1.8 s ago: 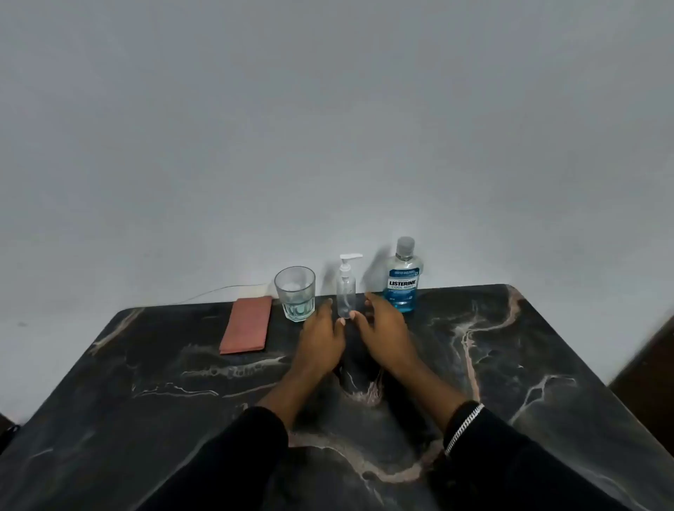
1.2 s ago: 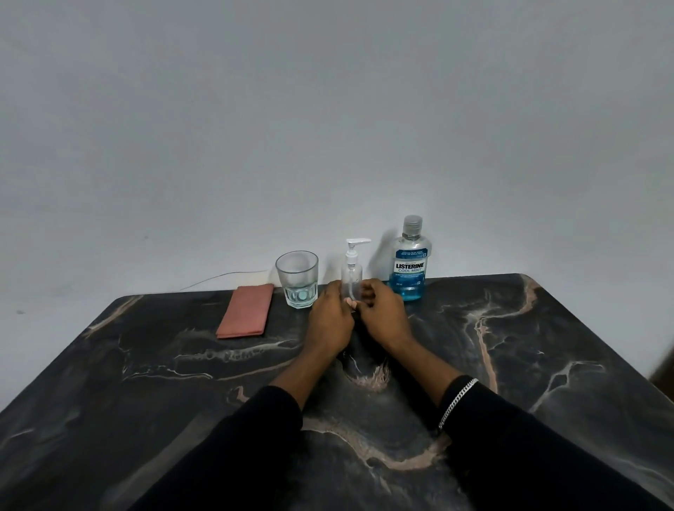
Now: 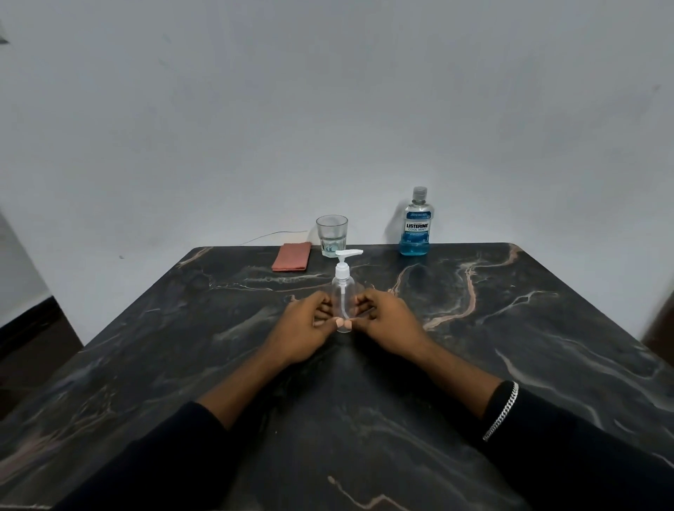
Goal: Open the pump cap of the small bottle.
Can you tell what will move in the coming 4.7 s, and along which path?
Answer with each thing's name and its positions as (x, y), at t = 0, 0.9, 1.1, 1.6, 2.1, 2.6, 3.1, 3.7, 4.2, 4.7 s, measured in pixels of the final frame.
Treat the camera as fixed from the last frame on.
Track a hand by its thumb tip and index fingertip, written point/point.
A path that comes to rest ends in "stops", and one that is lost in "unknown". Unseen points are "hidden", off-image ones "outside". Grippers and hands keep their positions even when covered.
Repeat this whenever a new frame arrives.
small clear plastic bottle: (343, 303) (329, 321) (328, 323) (328, 324) (328, 325) (328, 326) (328, 325) (326, 325) (316, 325) (303, 326)
white pump cap with tube: (342, 266) (327, 277) (326, 278) (325, 278) (326, 280) (325, 279) (326, 279) (324, 278) (342, 222) (316, 226)
left hand: (340, 320)/(335, 309) (344, 328)/(337, 303) (340, 328)/(334, 309) (341, 331)/(332, 310) (342, 333)/(334, 314) (343, 331)/(335, 311) (342, 332)/(335, 307) (339, 333)/(332, 312) (330, 339)/(323, 327) (311, 343)/(311, 328)
right hand: (345, 326)/(351, 311) (322, 288)/(334, 279) (304, 290)/(321, 287) (317, 295)/(319, 285) (329, 288)/(321, 264) (313, 303)/(317, 270) (317, 293)/(320, 271) (315, 297)/(319, 274) (337, 234)/(339, 219) (310, 232)/(314, 225)

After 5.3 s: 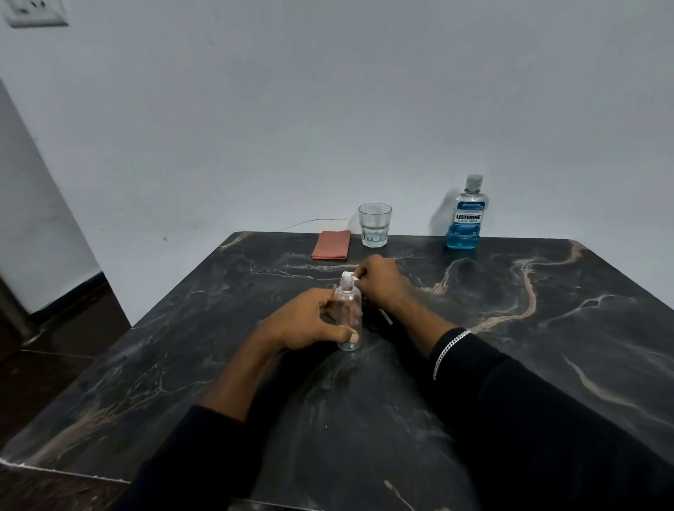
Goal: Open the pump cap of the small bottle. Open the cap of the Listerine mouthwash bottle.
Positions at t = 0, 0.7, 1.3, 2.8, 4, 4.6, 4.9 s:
Listerine mouthwash bottle: (468, 219) (468, 219) (468, 219) (467, 217) (486, 294) (473, 311) (469, 311)
translucent mouthwash cap: (474, 182) (474, 182) (474, 182) (475, 182) (501, 240) (488, 255) (483, 254)
left hand: (355, 335)/(356, 316) (355, 337)/(355, 312) (367, 305)/(332, 238) (469, 224)/(446, 219) (474, 301)/(462, 306) (481, 341)/(463, 305) (480, 338)/(464, 306)
right hand: (356, 283)/(356, 282) (348, 277)/(362, 277) (389, 274)/(400, 251) (476, 239)/(474, 226) (498, 314)/(499, 302) (486, 331)/(485, 316) (522, 263)/(507, 248)

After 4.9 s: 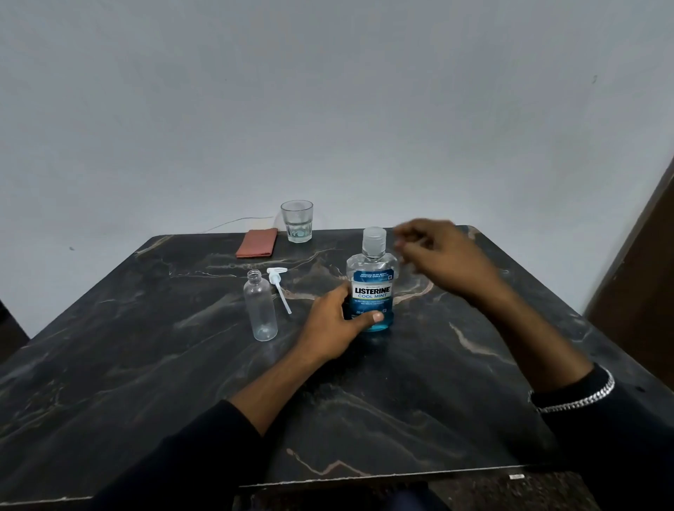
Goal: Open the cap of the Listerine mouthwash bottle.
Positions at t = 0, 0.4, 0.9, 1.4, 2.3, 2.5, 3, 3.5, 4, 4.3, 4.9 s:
translucent mouthwash cap: (374, 240) (371, 236) (373, 236) (373, 233) (371, 236) (368, 235) (370, 232) (372, 231) (377, 210) (376, 207) (340, 262)
right hand: (401, 245)/(392, 233) (348, 241)/(383, 237) (354, 247)/(359, 230) (346, 250)/(363, 234) (353, 248)/(364, 239) (351, 255)/(344, 228) (357, 250)/(356, 233) (374, 253)/(362, 230) (375, 227)/(361, 203) (372, 206)/(364, 200) (348, 266)/(342, 256)

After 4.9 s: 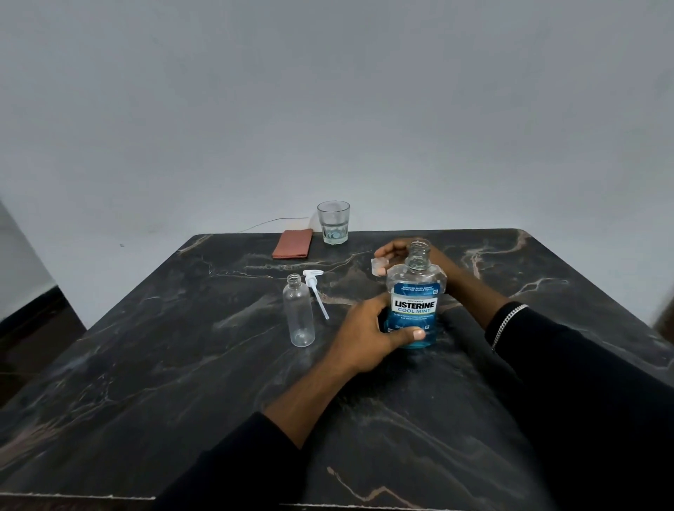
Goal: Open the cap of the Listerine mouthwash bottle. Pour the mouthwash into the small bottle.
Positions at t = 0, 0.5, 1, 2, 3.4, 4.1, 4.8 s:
small clear plastic bottle: (298, 313) (298, 313) (298, 313) (298, 313) (308, 310) (360, 311) (366, 322)
Listerine mouthwash bottle: (414, 306) (414, 305) (415, 306) (414, 302) (410, 302) (432, 293) (435, 286)
left hand: (422, 330)/(408, 297) (422, 330)/(407, 296) (422, 331)/(409, 295) (423, 324)/(390, 286) (326, 317)/(304, 296) (376, 318)/(357, 294) (382, 329)/(362, 301)
right hand: (388, 271)/(381, 261) (385, 278)/(379, 262) (367, 273)/(375, 253) (421, 305)/(422, 266) (404, 316)/(406, 284) (429, 300)/(423, 275) (433, 296)/(429, 275)

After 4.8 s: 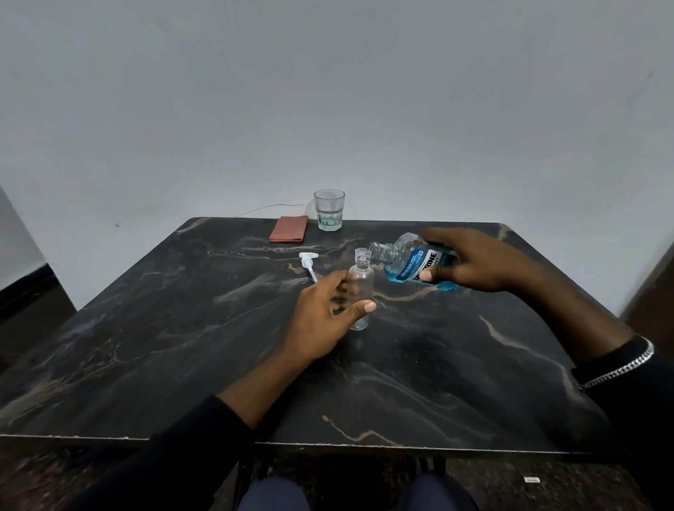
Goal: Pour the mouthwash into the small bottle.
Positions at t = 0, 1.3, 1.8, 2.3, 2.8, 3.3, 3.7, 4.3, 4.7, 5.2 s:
Listerine mouthwash bottle: (423, 263) (427, 256) (426, 254) stops

